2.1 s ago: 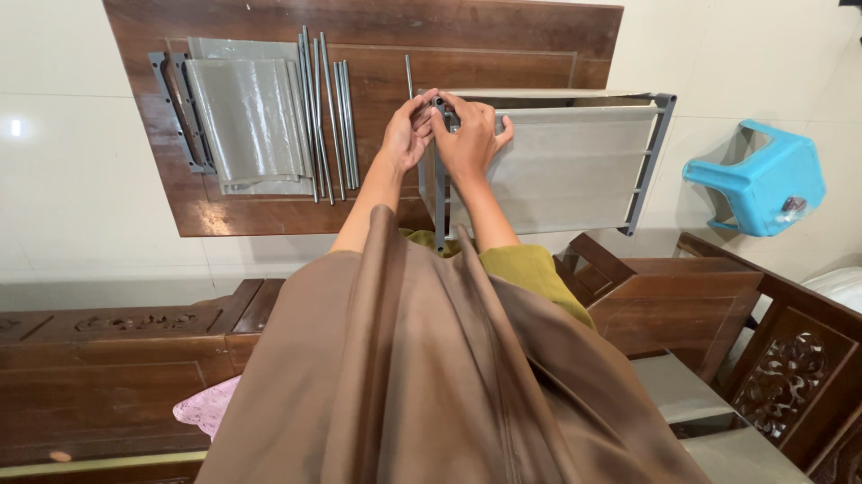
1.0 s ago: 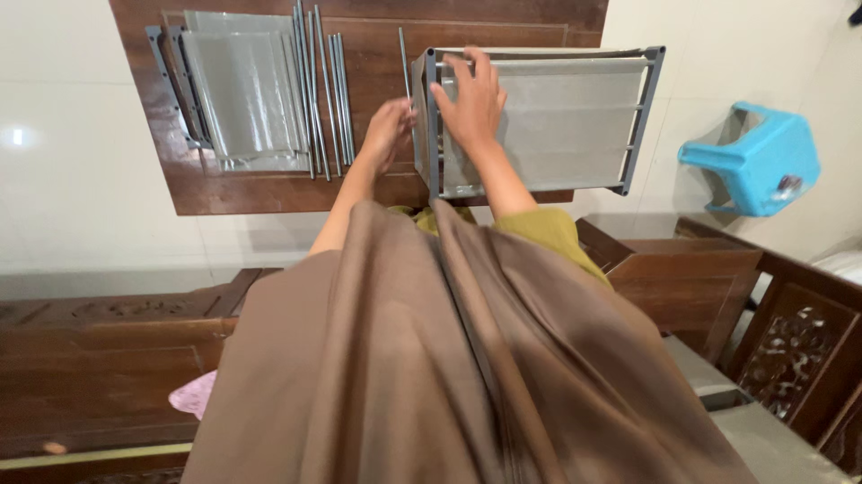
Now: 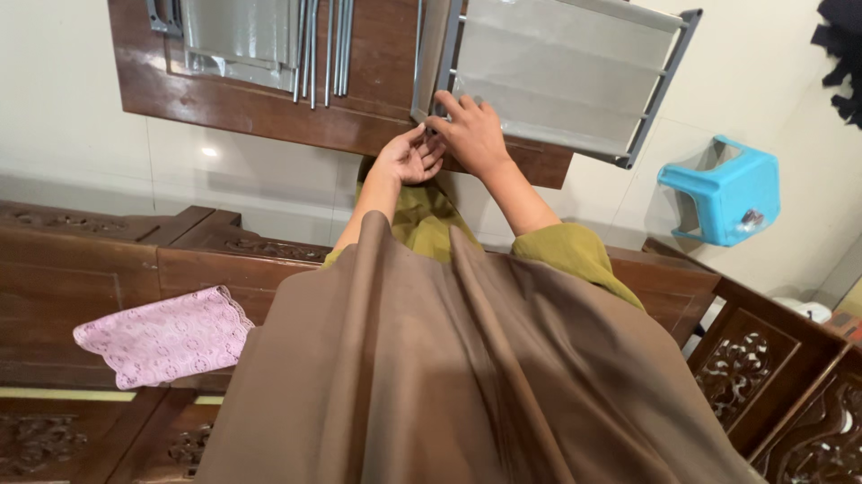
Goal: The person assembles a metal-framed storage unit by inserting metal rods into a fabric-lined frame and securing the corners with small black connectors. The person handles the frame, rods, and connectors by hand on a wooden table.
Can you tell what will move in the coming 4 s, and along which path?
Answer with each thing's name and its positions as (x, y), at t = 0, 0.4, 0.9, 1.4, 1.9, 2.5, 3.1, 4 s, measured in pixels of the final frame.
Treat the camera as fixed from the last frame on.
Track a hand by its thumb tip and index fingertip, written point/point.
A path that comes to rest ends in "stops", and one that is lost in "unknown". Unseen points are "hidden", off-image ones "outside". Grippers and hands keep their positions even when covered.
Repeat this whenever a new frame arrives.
left hand: (421, 125)/(431, 133) (420, 126)/(430, 133) (419, 127)/(427, 128) (418, 123)/(426, 126) (417, 120)/(427, 123) (397, 105)/(414, 110) (386, 100)/(409, 107) (432, 68)/(411, 30)
right hand: (445, 136)/(432, 124) (441, 139)/(427, 123) (443, 137)/(429, 125) (443, 133)/(430, 118) (442, 124)/(431, 118) (421, 76)/(417, 44) (385, 79)/(394, 60) (493, 90)/(526, 51)

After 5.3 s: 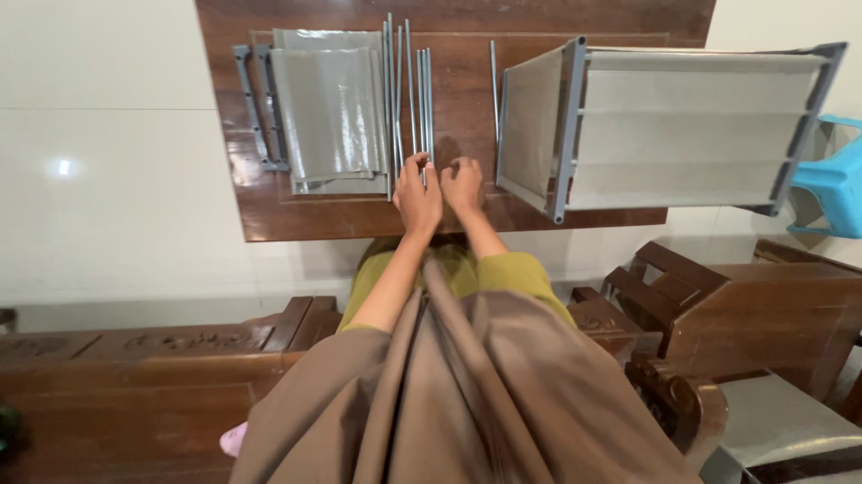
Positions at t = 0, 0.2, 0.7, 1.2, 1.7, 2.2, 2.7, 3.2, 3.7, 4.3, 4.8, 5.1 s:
short metal rod: (494, 91) (494, 91) (484, 103) (484, 109) (569, 137) (615, 89) (600, 97) (584, 78) (585, 84) (589, 90) (612, 84) (621, 89)
left hand: (429, 164)/(423, 154) (434, 158)/(429, 148) (431, 156)/(428, 146) (442, 171)/(426, 150) (504, 163)/(500, 145) (572, 118)/(551, 70) (565, 89)/(558, 75) (575, 89)/(570, 68) (565, 101)/(558, 86) (568, 101)/(571, 72) stops
right hand: (447, 166)/(453, 161) (464, 153)/(479, 137) (473, 138)/(488, 130) (464, 124)/(473, 122) (646, 109)/(633, 136) (773, 21)/(729, 74) (750, 17)/(708, 75) (738, 16)/(700, 41) (735, 26)/(717, 84) (717, 40)/(689, 90) (738, 37)/(697, 73) (720, 42)/(696, 77)

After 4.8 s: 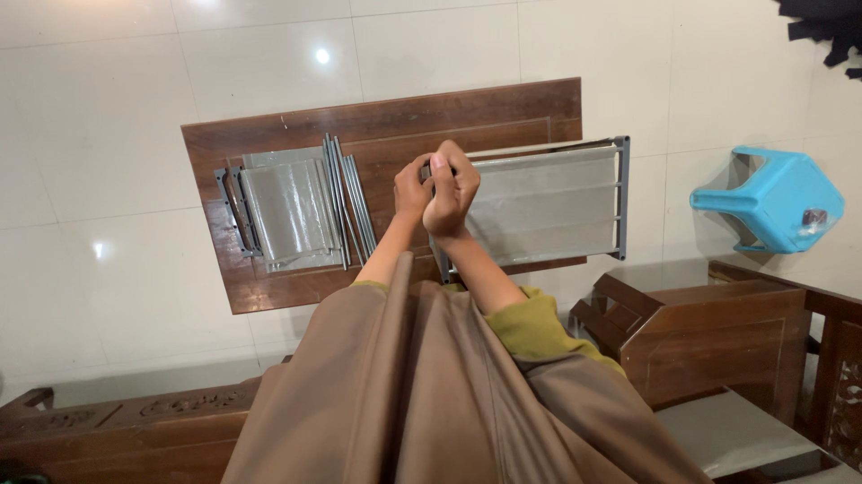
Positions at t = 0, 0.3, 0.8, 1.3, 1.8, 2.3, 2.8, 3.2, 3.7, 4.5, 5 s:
short metal rod: (443, 165) (445, 171) (443, 177) (457, 150) (448, 148) stops
short metal rod: (364, 204) (364, 204) (364, 204) (364, 204) (364, 204) (364, 204) (368, 191) (341, 327) (460, 359) (508, 306) (497, 318)
left hand: (435, 174)/(430, 154) (432, 172)/(429, 155) (427, 170)/(427, 159) (425, 191)/(415, 171) (329, 242)/(327, 231) (327, 259)/(326, 249) (329, 263)/(328, 255) (375, 297)/(360, 263) (443, 302)/(448, 295) (450, 287)/(456, 246) (452, 288)/(456, 246)
right hand: (441, 157)/(435, 178) (430, 161)/(439, 179) (419, 163)/(438, 188) (427, 158)/(438, 151) (375, 249)/(376, 242) (385, 243)/(391, 241) (391, 231)/(398, 229) (360, 286)/(364, 282) (470, 313)/(468, 332) (516, 271)/(508, 296) (490, 289)/(487, 308)

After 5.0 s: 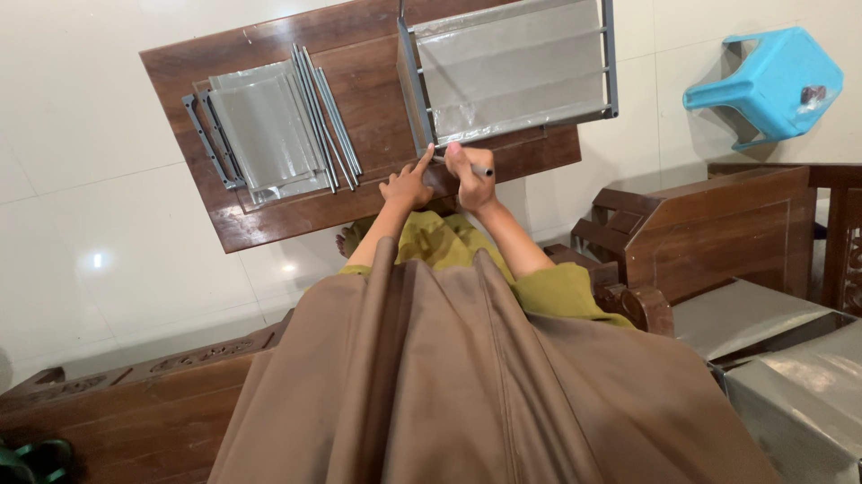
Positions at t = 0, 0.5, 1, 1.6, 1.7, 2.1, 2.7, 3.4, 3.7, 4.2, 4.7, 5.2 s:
short metal rod: (463, 165) (461, 149) (480, 123) (446, 151) (448, 154) (442, 160) (444, 167) (447, 171) (447, 165) (441, 131) stops
short metal rod: (342, 121) (342, 121) (342, 121) (342, 121) (342, 121) (342, 121) (342, 121) (342, 121) (342, 121) (342, 121) (342, 121) (364, 125)
left hand: (431, 192)/(430, 145) (429, 193)/(429, 148) (431, 194)/(429, 147) (429, 194)/(427, 147) (428, 196)/(427, 148) (432, 195)/(429, 150) (431, 197)/(428, 151) (433, 194)/(429, 153) (437, 187)/(427, 150) (369, 182)/(360, 163) (329, 185)/(320, 170) (318, 183)/(311, 172)
right hand: (456, 144)/(459, 175) (445, 129)/(459, 162) (480, 92)/(489, 129) (443, 151)/(446, 165) (447, 146)/(449, 171) (433, 157)/(445, 176) (439, 193)/(464, 190) (429, 182)/(460, 182) (435, 173)/(446, 163) (402, 194)/(407, 196) (373, 182)/(381, 182) (381, 178)/(391, 172)

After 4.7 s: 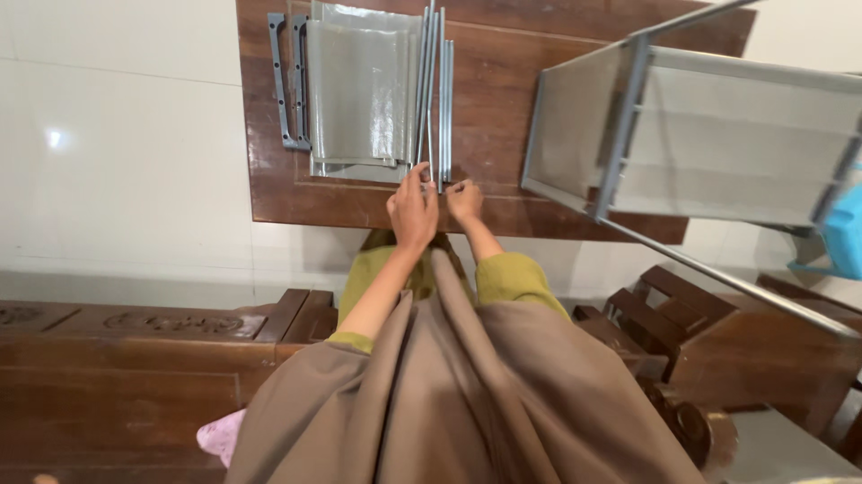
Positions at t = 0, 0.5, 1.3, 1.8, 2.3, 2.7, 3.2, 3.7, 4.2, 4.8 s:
short metal rod: (450, 110) (459, 114) (524, 244) (762, 365) outside outside outside outside outside outside
left hand: (430, 185)/(425, 163) (407, 174)/(403, 157) (489, 241)/(488, 191) (596, 285)/(590, 277) (759, 309)/(762, 290) (802, 247)/(816, 228) (788, 198)/(830, 181) (779, 200)/(809, 185) (766, 212)/(831, 185) (762, 212)/(829, 186)
right hand: (449, 183)/(456, 186) (452, 179)/(465, 176) (533, 203)/(537, 198) (695, 306)/(682, 301) outside outside outside outside outside outside

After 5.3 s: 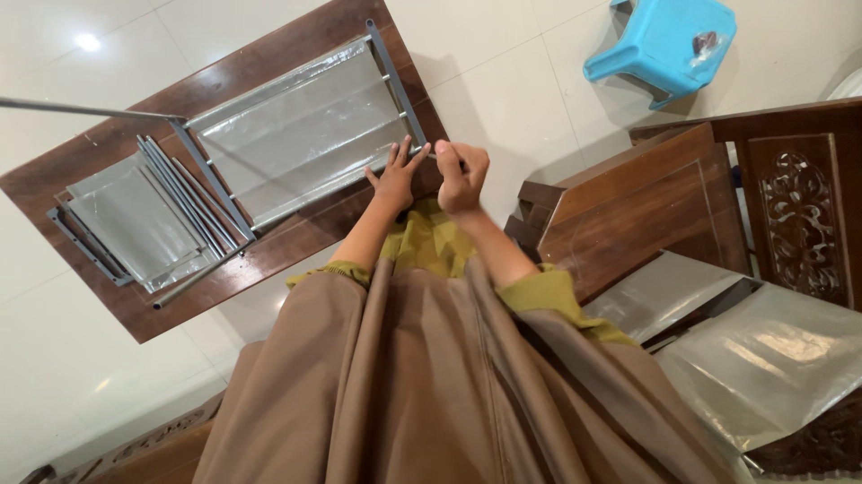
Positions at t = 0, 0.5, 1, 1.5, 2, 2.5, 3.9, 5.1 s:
short metal rod: (450, 159) (452, 162) (450, 164) (459, 181) stops
short metal rod: (207, 204) (207, 204) (207, 204) (207, 204) (207, 204) (207, 204) (148, 265) (266, 267)
left hand: (397, 188)/(429, 144) (396, 193)/(429, 147) (402, 197)/(426, 150) (414, 239)/(408, 218) (330, 354)/(317, 344) (192, 370)/(188, 361) (165, 299)/(136, 292) (318, 266)/(320, 256)
right hand: (442, 144)/(452, 172) (447, 159)/(448, 169) (433, 162)/(454, 174) (437, 216)/(441, 209) (334, 317)/(340, 317) (231, 332)/(240, 331) (150, 267)/(166, 266) (246, 277)/(256, 269)

